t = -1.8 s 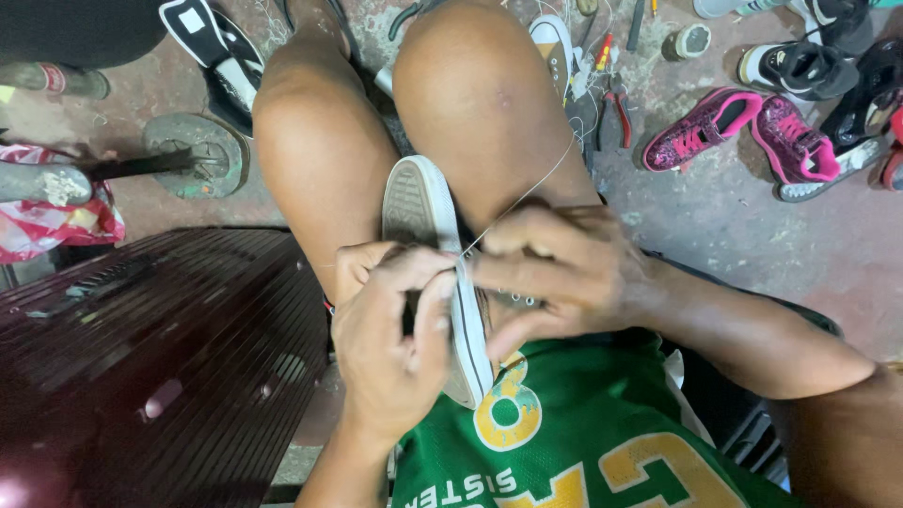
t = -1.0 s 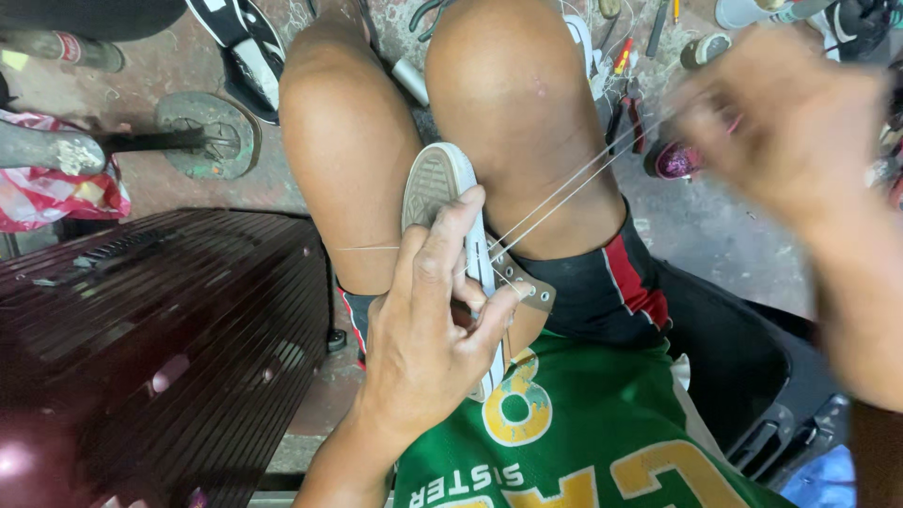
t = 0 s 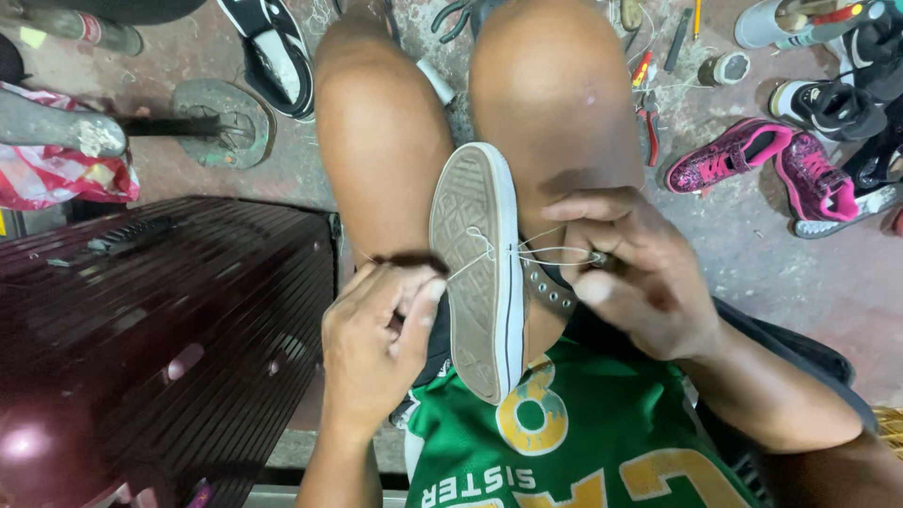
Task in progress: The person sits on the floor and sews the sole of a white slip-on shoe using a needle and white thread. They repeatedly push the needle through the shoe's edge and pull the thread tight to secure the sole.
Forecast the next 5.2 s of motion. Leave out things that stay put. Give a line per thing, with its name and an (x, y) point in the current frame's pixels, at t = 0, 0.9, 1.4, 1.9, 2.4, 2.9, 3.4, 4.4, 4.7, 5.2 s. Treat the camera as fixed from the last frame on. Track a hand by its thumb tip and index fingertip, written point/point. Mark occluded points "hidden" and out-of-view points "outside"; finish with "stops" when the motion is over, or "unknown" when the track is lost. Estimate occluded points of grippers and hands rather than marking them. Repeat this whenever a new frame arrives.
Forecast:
wooden-handled stitching awl: (595, 258) (548, 258) (552, 261) (578, 251) (609, 238) (647, 223) (622, 241) (580, 272) (577, 273) (539, 247)
white sewing thread: (505, 250) (438, 256) (413, 257) (472, 250) (456, 228) (543, 243) (529, 248) (543, 212) stops
left hand: (437, 288)/(421, 264) (342, 263)/(301, 308) (254, 251)/(247, 297) (464, 273)/(427, 229) (422, 212)/(396, 257) (459, 261)/(440, 250) (485, 264)/(407, 272) (492, 278)/(444, 162) (490, 279)/(444, 159) (499, 272)/(461, 156)
right hand: (569, 286)/(551, 206) (491, 285)/(504, 234) (490, 283)/(509, 234) (546, 336)/(556, 182) (483, 295)/(503, 181) (591, 229)/(602, 239) (574, 224)/(584, 250) (562, 273)/(525, 233) (558, 268)/(518, 230) (561, 265)/(528, 234)

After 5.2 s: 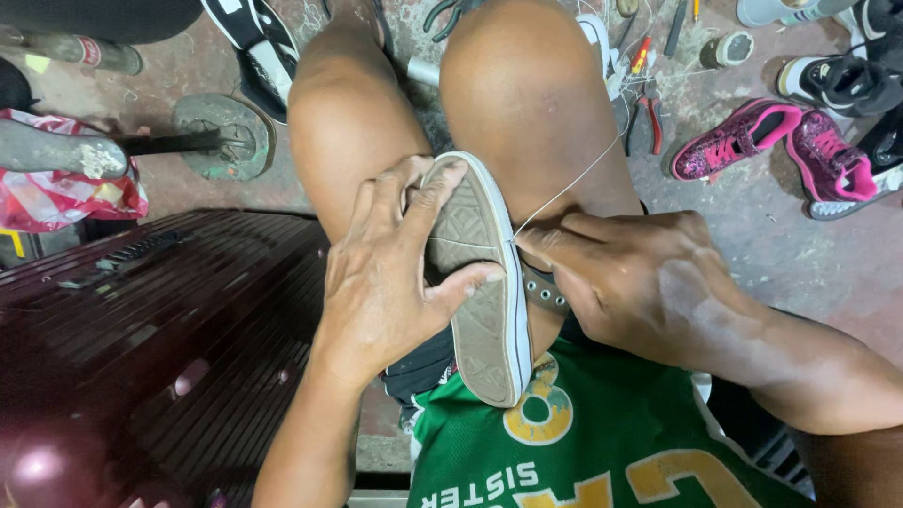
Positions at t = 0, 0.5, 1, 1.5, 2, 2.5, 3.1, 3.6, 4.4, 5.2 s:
wooden-handled stitching awl: (536, 248) (535, 242) (538, 239) (561, 238) (547, 239) (517, 245) (506, 241) (509, 242) (548, 239) (538, 256)
white sewing thread: (539, 212) (539, 212) (539, 212) (539, 212) (539, 212) (448, 270) (499, 243) (497, 249) (508, 245) (537, 211)
left hand: (498, 275)/(453, 161) (499, 272)/(468, 169) (500, 268)/(469, 169) (498, 266)/(467, 163) (495, 271)/(453, 187) (373, 301)/(383, 300) (460, 258)/(461, 235) (461, 266)/(458, 248) (519, 277)/(456, 234) (496, 271)/(498, 248)
right hand: (560, 266)/(525, 236) (553, 246)/(530, 234) (548, 247)/(535, 236) (529, 241)/(537, 237) (527, 240)/(533, 239) (539, 251)/(520, 239) (548, 253)/(517, 235) (532, 271)/(529, 241) (555, 238)/(599, 234) (533, 291)/(576, 267)

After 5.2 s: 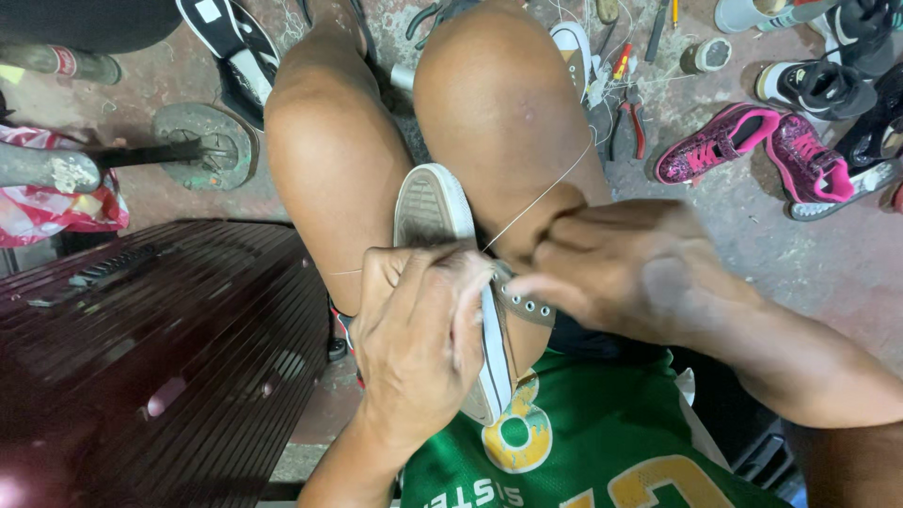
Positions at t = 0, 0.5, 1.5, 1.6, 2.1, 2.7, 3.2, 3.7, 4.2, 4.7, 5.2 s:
wooden-handled stitching awl: (519, 265) (544, 282) (640, 193) (648, 186) (598, 219) (534, 262) (529, 262) (525, 257) (523, 260) (529, 265) hidden
white sewing thread: (515, 222) (509, 278) (521, 225) (516, 223) (487, 254) (454, 251) (419, 265) (459, 255) (468, 254) (404, 268) (466, 260)
left hand: (477, 282)/(477, 259) (469, 297)/(480, 235) (517, 304)/(456, 184) (518, 302)/(448, 178) (455, 297)/(418, 216) (390, 286)/(412, 276) (272, 294)/(293, 300) (430, 275)/(413, 249) (443, 272)/(416, 271) (245, 266)/(224, 326) (431, 286)/(388, 243)
right hand: (515, 300)/(558, 275) (562, 292)/(560, 279) (757, 108)/(768, 104) (678, 179)/(685, 176) (542, 266)/(511, 210) (474, 297)/(470, 228) (475, 296)/(469, 232) (473, 292)/(466, 228) (471, 295)/(461, 231) (472, 292)/(476, 237) (525, 350)/(521, 197)

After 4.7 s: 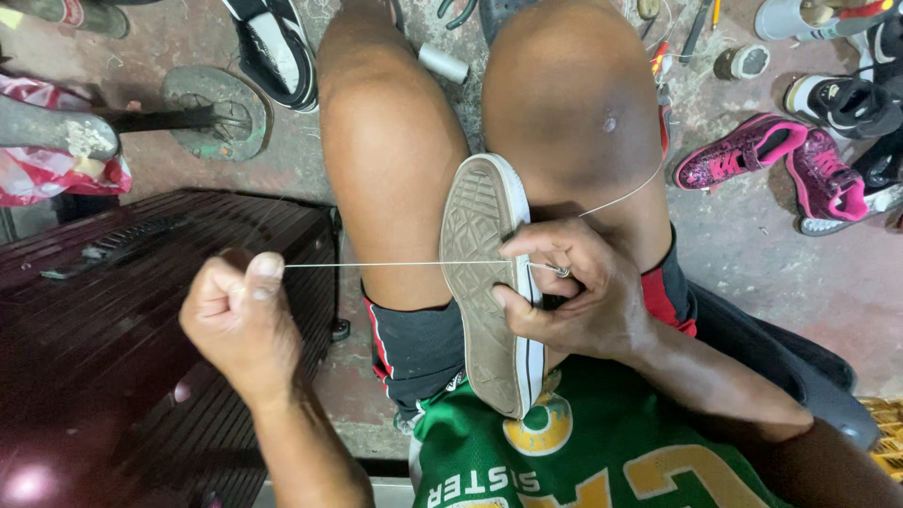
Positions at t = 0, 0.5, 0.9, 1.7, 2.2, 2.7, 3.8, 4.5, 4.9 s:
brown canvas sneaker with white-edged sole: (495, 285) (497, 290) (496, 287) (503, 291) (503, 290) (508, 298) (508, 326) (512, 324) (500, 301)
wooden-handled stitching awl: (562, 272) hidden hidden hidden hidden (685, 240) (567, 318) (575, 311) (545, 289)
white sewing thread: (430, 264) (501, 264) (487, 261) (566, 264) (528, 265) (547, 224) (544, 236) stops
left hand: (268, 251)/(244, 310) (462, 286)/(422, 240) (468, 256)/(428, 297) (494, 276)/(457, 266) (478, 267)/(419, 251) (543, 301)/(463, 200) (518, 323)/(438, 231) (537, 325)/(444, 217) (531, 317)/(434, 188)
right hand: (499, 294)/(510, 240) (550, 356)/(559, 203) (497, 319)/(517, 206) (639, 252)/(637, 271) (588, 226)/(588, 255) (715, 208)/(664, 205) (557, 317)/(528, 292) (577, 311)/(541, 279) (592, 302)/(553, 273)

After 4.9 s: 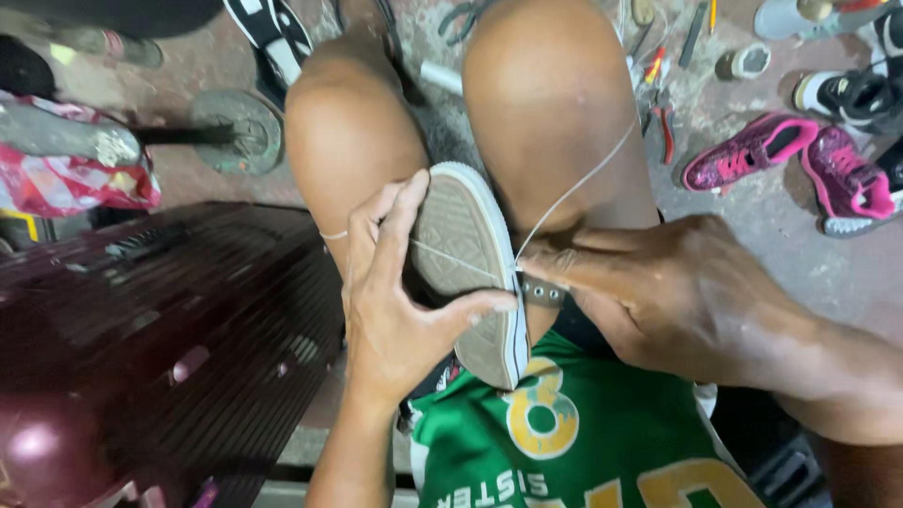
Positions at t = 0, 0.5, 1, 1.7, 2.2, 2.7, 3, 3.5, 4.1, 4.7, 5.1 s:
brown canvas sneaker with white-edged sole: (477, 274) (487, 259) (482, 261) (472, 261) (478, 258) (477, 257) (477, 257) (477, 257) (470, 255) (467, 241) (462, 246)
wooden-handled stitching awl: (531, 271) (535, 254) (582, 236) (580, 233) (591, 228) (607, 224) (595, 225) (520, 230) (513, 232) (533, 229) (548, 228)
white sewing thread: (536, 230) (536, 230) (536, 230) (536, 230) (536, 230) (536, 230) (470, 265) (484, 252) (491, 237) (506, 240) (505, 242)
left hand: (518, 300)/(417, 171) (524, 289)/(427, 167) (521, 284)/(424, 163) (524, 289)/(433, 160) (524, 279)/(436, 179) (363, 282)/(325, 249) (420, 289)/(406, 284) (435, 246)/(450, 230) (473, 251)/(465, 232) (483, 245)/(472, 224) (525, 262)/(460, 211)
right hand: (578, 284)/(537, 255) (575, 262)/(536, 244) (554, 245)/(535, 243) (550, 245)/(535, 242) (556, 243)/(554, 233) (585, 229)/(573, 224) (567, 234)/(550, 225) (560, 233)/(527, 217) (549, 236)/(527, 222) (539, 243)/(563, 233) (542, 246)/(580, 222)

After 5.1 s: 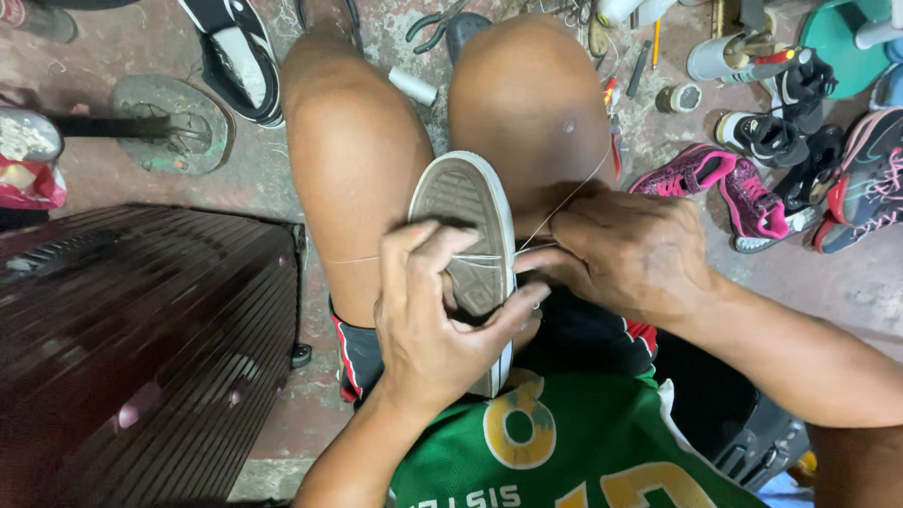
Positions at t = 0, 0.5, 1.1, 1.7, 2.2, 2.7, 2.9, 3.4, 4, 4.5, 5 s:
brown canvas sneaker with white-edged sole: (468, 271) (488, 278) (445, 208) (481, 281) (476, 283) (484, 282) (478, 283) (471, 277) (466, 276) (467, 271) (475, 273)
wooden-handled stitching awl: (533, 247) (576, 252) (559, 268) (538, 288) (554, 267) (566, 250) (522, 286) (534, 278) (547, 268) (549, 265) (566, 285)
white sewing thread: (487, 260) (540, 255) (559, 213) (533, 294) (618, 207) (557, 245) (523, 267) (474, 273) (479, 258) (440, 254) (488, 266)
left hand: (518, 283)/(459, 232) (519, 304)/(463, 252) (454, 208)/(455, 181) (516, 310)/(494, 203) (539, 311)/(489, 193) (547, 309)/(482, 180) (545, 303)/(495, 188) (379, 312)/(387, 314) (419, 280)/(362, 316) (292, 244)/(260, 251) (462, 278)/(410, 301)
right hand: (527, 265)/(564, 242) (573, 260)/(618, 252) (457, 292)/(444, 229) (520, 298)/(523, 279) (822, 85)/(833, 64) (605, 248)/(590, 208) (558, 270)/(537, 221) (499, 310)/(514, 221) (483, 290)/(493, 227) (480, 296)/(497, 219) (499, 353)/(527, 195)

